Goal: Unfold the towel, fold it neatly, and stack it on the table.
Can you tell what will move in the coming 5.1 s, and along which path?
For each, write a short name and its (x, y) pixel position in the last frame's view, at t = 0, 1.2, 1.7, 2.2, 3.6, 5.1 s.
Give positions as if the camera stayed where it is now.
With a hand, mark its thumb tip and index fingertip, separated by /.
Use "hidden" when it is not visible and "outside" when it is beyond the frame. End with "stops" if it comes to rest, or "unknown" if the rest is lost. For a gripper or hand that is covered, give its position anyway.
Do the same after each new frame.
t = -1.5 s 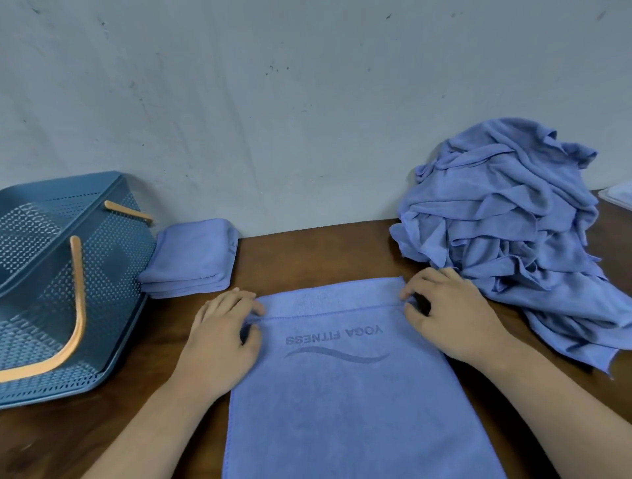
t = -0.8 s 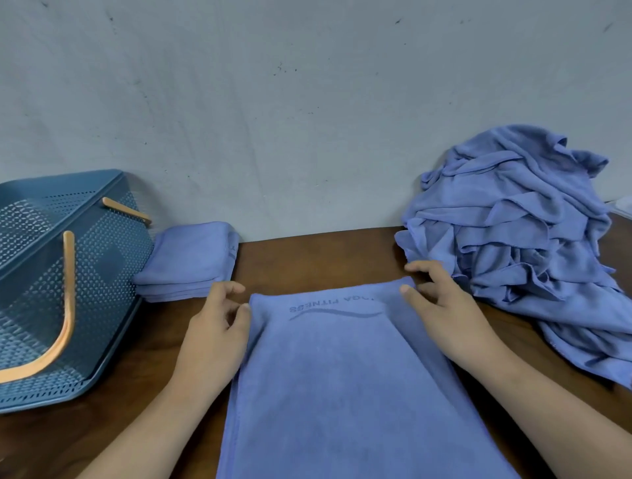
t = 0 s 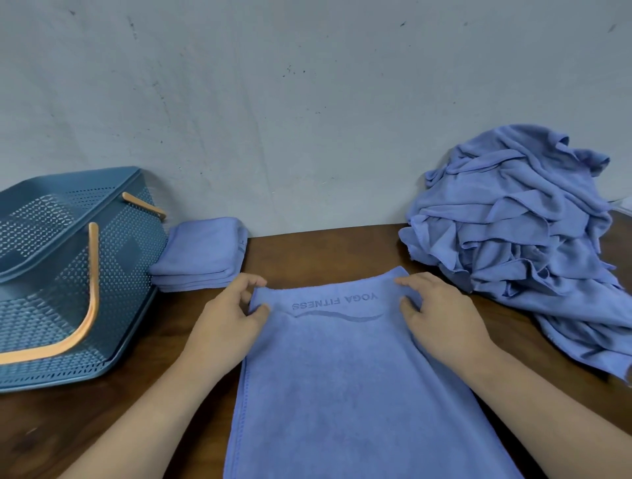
blue microfiber towel: (354, 390) (349, 395) (349, 391) (357, 403) (353, 391) (362, 405)
left hand: (267, 304)/(268, 287) (251, 300)/(263, 299) (256, 295)/(263, 285) (245, 377)/(244, 405) (307, 327)/(299, 291) (324, 445)/(325, 384)
right hand: (407, 298)/(397, 281) (405, 298)/(403, 282) (405, 295)/(406, 274) (368, 333)/(357, 294) (359, 344)/(362, 294) outside/(353, 395)

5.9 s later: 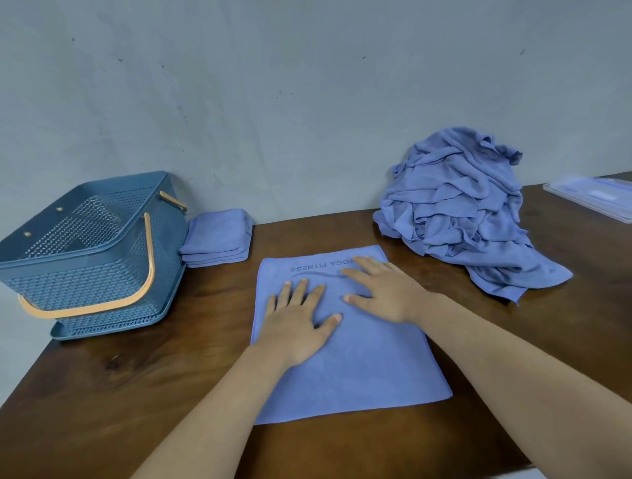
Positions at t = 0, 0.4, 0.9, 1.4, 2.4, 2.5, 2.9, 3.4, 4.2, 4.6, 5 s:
blue microfiber towel: (344, 331) (337, 331) (332, 331) (330, 319) (330, 329) (330, 328) (328, 327) (332, 329) (330, 321) (327, 282) (327, 291)
left hand: (338, 312)/(321, 282) (302, 282)/(287, 262) (311, 278)/(301, 255) (326, 343)/(324, 310) (329, 408)/(321, 410) (332, 415)/(321, 413) (324, 396)/(317, 403) (284, 404)/(290, 389) (247, 377)/(257, 371) (262, 256)/(270, 256) (265, 281)/(272, 267)
right hand: (346, 295)/(344, 266) (345, 285)/(347, 260) (335, 281)/(338, 254) (338, 341)/(333, 306) (346, 413)/(340, 369) (344, 420)/(336, 380) (352, 407)/(346, 386) (418, 385)/(400, 368) (427, 351)/(415, 349) (387, 243)/(378, 242) (382, 266)/(373, 257)

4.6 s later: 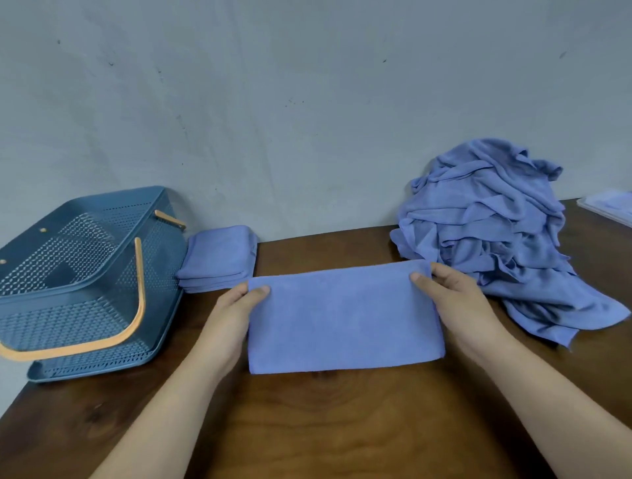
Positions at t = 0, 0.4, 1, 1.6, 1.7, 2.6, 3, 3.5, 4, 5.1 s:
left hand: (270, 288)/(277, 285) (272, 312)/(280, 296) (271, 305)/(261, 278) (267, 323)/(273, 298) (323, 317)/(324, 293) (275, 288)/(273, 285) (316, 318)/(307, 290) (332, 326)/(326, 291) (343, 337)/(327, 291) (359, 343)/(347, 301)
right hand: (413, 274)/(403, 273) (405, 296)/(394, 286) (389, 303)/(389, 274) (355, 334)/(355, 291) (353, 338)/(355, 292) (353, 338)/(355, 292) (352, 340)/(360, 291) (337, 336)/(334, 292) (369, 332)/(378, 282) (393, 299)/(405, 282)

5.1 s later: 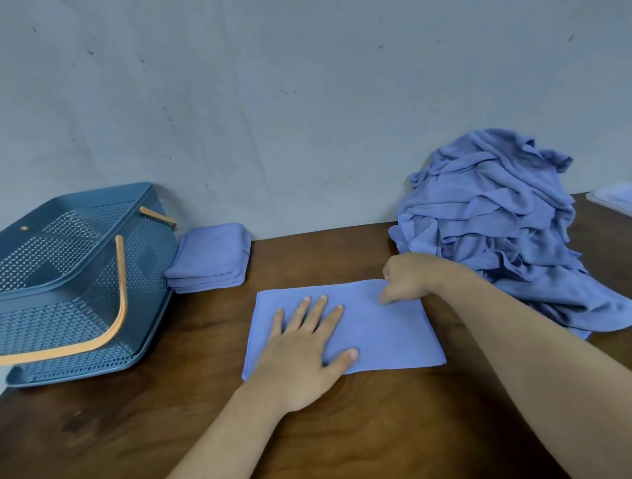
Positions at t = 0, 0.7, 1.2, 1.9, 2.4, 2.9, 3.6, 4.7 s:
blue microfiber towel: (343, 326) (337, 331) (340, 340) (272, 349) (247, 359) (241, 357) (248, 352) (274, 349)
left hand: (353, 347)/(341, 301) (353, 350)/(340, 304) (290, 335)/(283, 301) (266, 338)/(261, 303) (256, 337)/(244, 293) (240, 334)/(254, 296) (271, 346)/(277, 311) (272, 344)/(271, 306)
right hand: (391, 299)/(404, 282) (394, 307)/(394, 275) (392, 319)/(395, 278) (342, 289)/(326, 260) (281, 328)/(274, 294) (315, 301)/(295, 295) (278, 383)/(274, 312) (308, 316)/(323, 316)

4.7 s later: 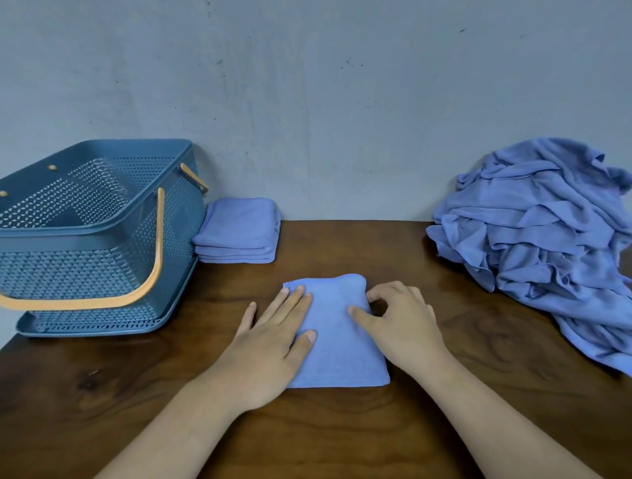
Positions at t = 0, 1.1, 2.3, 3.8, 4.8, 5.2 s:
blue microfiber towel: (334, 333) (234, 260) (231, 211) (237, 213) stops
blue microfiber towel: hidden hidden hidden hidden (449, 208) (401, 271)
left hand: (311, 328)/(311, 289) (194, 255)/(201, 255) (212, 266)/(198, 241) (385, 314)/(387, 284) (362, 271)/(363, 254) (378, 294)/(366, 260)
right hand: (349, 305)/(364, 307) (275, 232)/(268, 209) (256, 210)/(256, 215) (481, 271)/(477, 257) (450, 170)/(447, 169) (398, 279)/(403, 256)

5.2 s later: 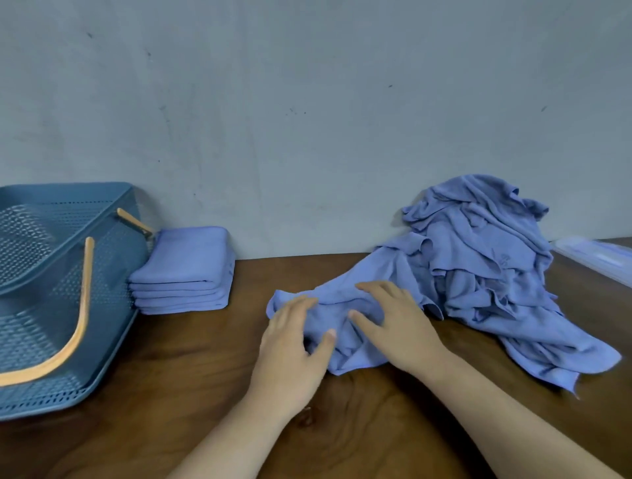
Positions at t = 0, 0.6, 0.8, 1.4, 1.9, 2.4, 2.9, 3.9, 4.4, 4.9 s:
blue microfiber towel: (355, 306) (352, 362) (349, 373) (341, 393) (338, 386) (350, 384) (350, 381) (361, 394) (368, 360) (380, 363)
left hand: (333, 333)/(319, 298) (316, 323)/(320, 319) (318, 333)/(301, 353) (291, 338)/(291, 319) (243, 292)/(249, 300) (264, 317)/(258, 294) (255, 315)/(260, 299) (296, 396)/(301, 368) (350, 447)/(338, 409) (293, 343)/(304, 346)
right hand: (352, 315)/(356, 290) (353, 373)/(337, 373) (353, 324)/(351, 328) (329, 343)/(315, 321) (346, 317)/(355, 286) (349, 310)/(357, 281) (349, 309)/(350, 293) (361, 404)/(364, 408) (412, 305)/(412, 321) (442, 297)/(431, 307)

